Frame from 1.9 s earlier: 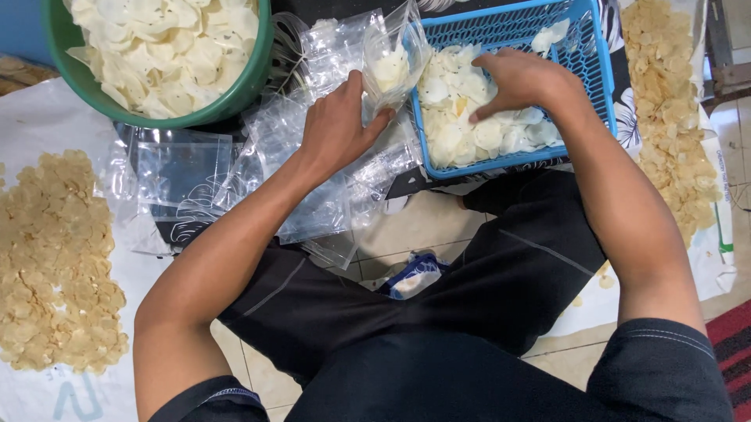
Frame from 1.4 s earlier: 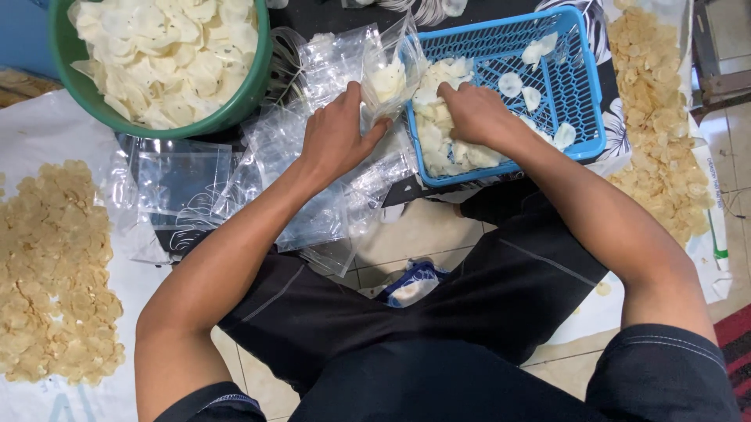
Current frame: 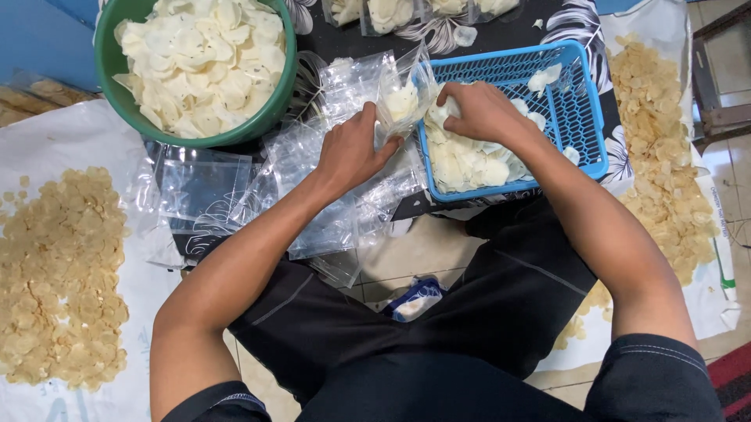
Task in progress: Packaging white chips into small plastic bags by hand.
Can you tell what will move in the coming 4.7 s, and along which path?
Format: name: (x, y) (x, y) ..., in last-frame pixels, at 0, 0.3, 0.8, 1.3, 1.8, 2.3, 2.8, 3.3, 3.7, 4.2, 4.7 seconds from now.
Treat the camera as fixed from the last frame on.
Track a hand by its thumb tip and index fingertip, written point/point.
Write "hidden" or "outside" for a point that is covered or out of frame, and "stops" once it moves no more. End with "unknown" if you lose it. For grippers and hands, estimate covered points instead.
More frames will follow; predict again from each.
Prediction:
small bunch of white chips: (444, 111) (496, 52) (455, 74) (449, 69) hidden hidden hidden hidden hidden hidden hidden
small bunch of white chips: hidden hidden hidden hidden hidden (449, 106) (459, 90) (460, 57) (429, 75) hidden hidden
right hand: (447, 123)/(444, 106) (485, 58)/(481, 32) (436, 79)/(434, 51) (450, 81)/(437, 33) (464, 45)/(465, 27) (454, 120)/(451, 96) (454, 92)/(461, 84) (456, 65)/(456, 50) (435, 79)/(424, 64) (433, 78)/(426, 61) (476, 49)/(478, 47)

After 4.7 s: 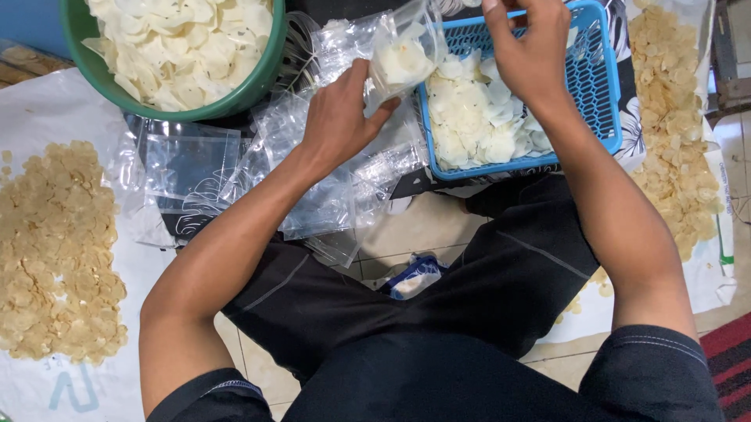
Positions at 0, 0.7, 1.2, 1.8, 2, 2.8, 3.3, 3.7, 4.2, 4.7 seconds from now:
clear plastic bag of white chips: (405, 57) (400, 68) (400, 69) (406, 73) (407, 74) (412, 72) (406, 68) (407, 68) (406, 70) (413, 73)
small bunch of white chips: hidden hidden hidden (466, 91) (470, 52) hidden hidden hidden hidden hidden
small bunch of white chips: hidden hidden hidden hidden hidden hidden hidden hidden (449, 101) (478, 51)
right hand: outside (508, 98)/(495, 73) (459, 115)/(446, 70) (463, 113)/(470, 84) (468, 72)/(471, 35) (483, 26)/(483, 15) (467, 95)/(467, 86) (458, 102)/(449, 66) (454, 110)/(456, 95) (475, 57)/(479, 46)

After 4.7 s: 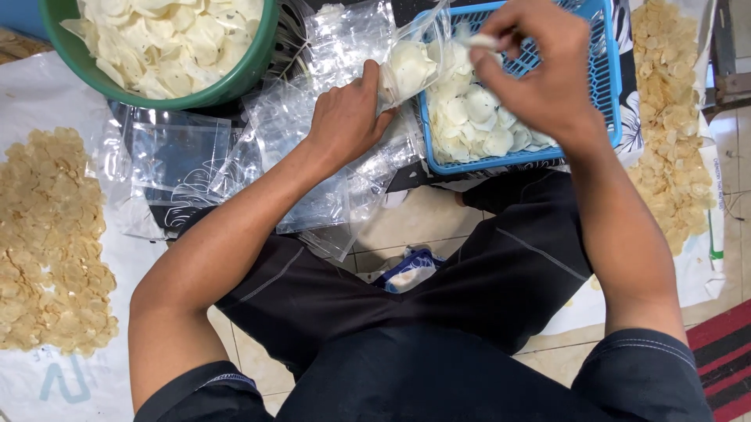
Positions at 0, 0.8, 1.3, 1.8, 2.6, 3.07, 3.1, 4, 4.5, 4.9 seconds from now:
clear plastic bag of white chips: (412, 64) (419, 77) (407, 71) (392, 51) (404, 61) (405, 62) (404, 61) (407, 65) (402, 61) (409, 63)
right hand: (475, 47)/(480, 35) (445, 46)/(450, 35) (433, 25)/(428, 26) (447, 97)/(446, 81) (457, 107)/(448, 98) (459, 89)/(462, 75) (462, 84)/(466, 71) (423, 32)/(423, 31) (464, 111)/(446, 87) (472, 79)/(467, 57)

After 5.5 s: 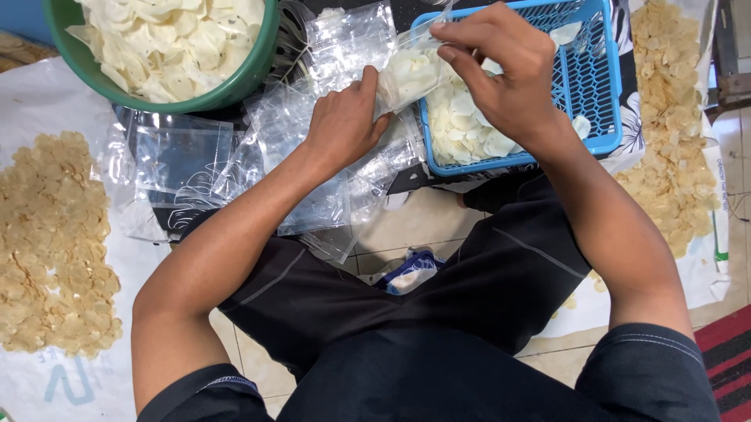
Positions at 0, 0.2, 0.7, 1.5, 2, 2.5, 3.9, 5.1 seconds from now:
clear plastic bag of white chips: (413, 70) (415, 74) (412, 90) (404, 65) (405, 64) (408, 66) (416, 73) (408, 79)
small bunch of white chips: hidden hidden hidden hidden hidden (458, 84) (447, 38) hidden
right hand: (439, 47)/(435, 30) (442, 43)/(443, 25) (432, 80)/(412, 72) (463, 105)/(474, 99) (467, 94)/(465, 82) (466, 87)/(460, 79) (453, 31)/(445, 5) (447, 67)/(425, 68)

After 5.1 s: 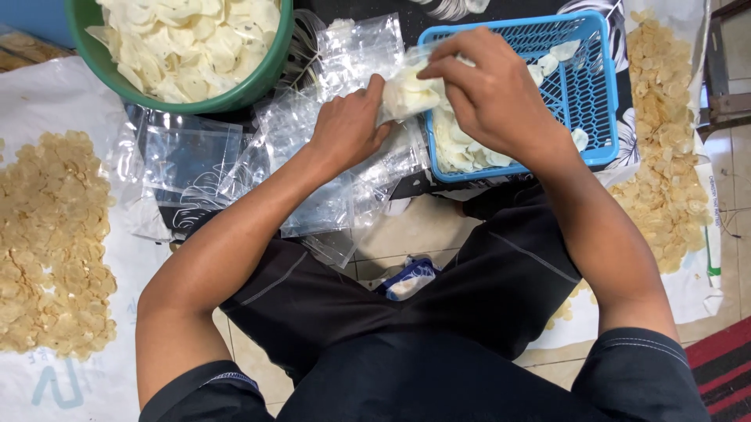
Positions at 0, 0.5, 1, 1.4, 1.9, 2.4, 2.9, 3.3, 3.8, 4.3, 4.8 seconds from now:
clear plastic bag of white chips: (413, 89) (388, 65) (397, 88) (400, 82) (402, 93) (406, 99) (399, 110) (409, 90) (410, 90) (410, 93) (401, 113)
small bunch of white chips: hidden hidden hidden (449, 93) (475, 35) (413, 79) hidden hidden hidden hidden hidden
left hand: (384, 124)/(374, 88) (371, 115)/(358, 83) (391, 119)/(376, 78) (389, 122)/(366, 93) (388, 129)/(367, 97) (393, 131)/(377, 93) (392, 138)/(382, 88) (393, 128)/(377, 84) (389, 125)/(378, 82) (391, 127)/(382, 86) (387, 137)/(385, 87)
right hand: (453, 78)/(433, 78) (467, 81)/(440, 29) (461, 77)/(451, 46) (449, 112)/(450, 79) (470, 37)/(476, 28) (427, 81)/(427, 80) (425, 105)/(416, 99) (497, 15)/(471, 23) (453, 84)/(452, 69) (447, 80)/(446, 72) (409, 103)/(412, 95)

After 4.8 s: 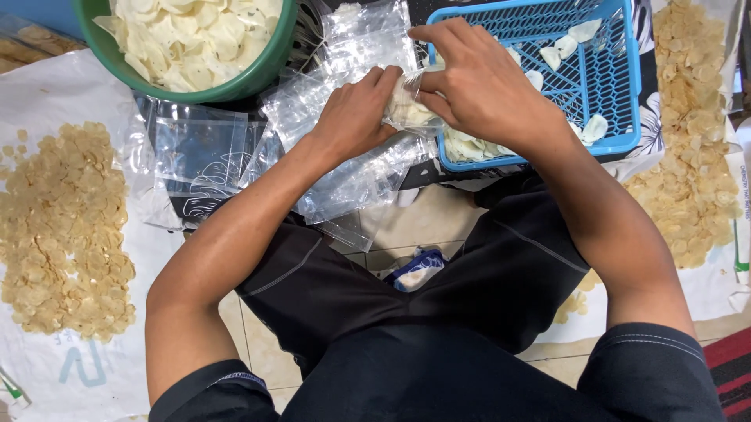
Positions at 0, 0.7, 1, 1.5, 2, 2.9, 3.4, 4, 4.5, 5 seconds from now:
clear plastic bag of white chips: (412, 103) (421, 86) (419, 85) (412, 95) (419, 90) (420, 86) (416, 87) (411, 102) (421, 84) (421, 84)
small bunch of white chips: hidden (469, 88) (475, 41) hidden hidden hidden hidden hidden hidden hidden
small bunch of white chips: hidden hidden hidden hidden hidden (491, 28) (431, 73) hidden hidden hidden
right hand: (420, 92)/(423, 83) (476, 102)/(477, 83) (489, 46)/(491, 26) (424, 73)/(430, 79) (468, 63)/(439, 68) (493, 34)/(492, 17) (451, 77)/(436, 73) (430, 95)/(412, 86) (501, 26)/(476, 28) (478, 88)/(477, 88)

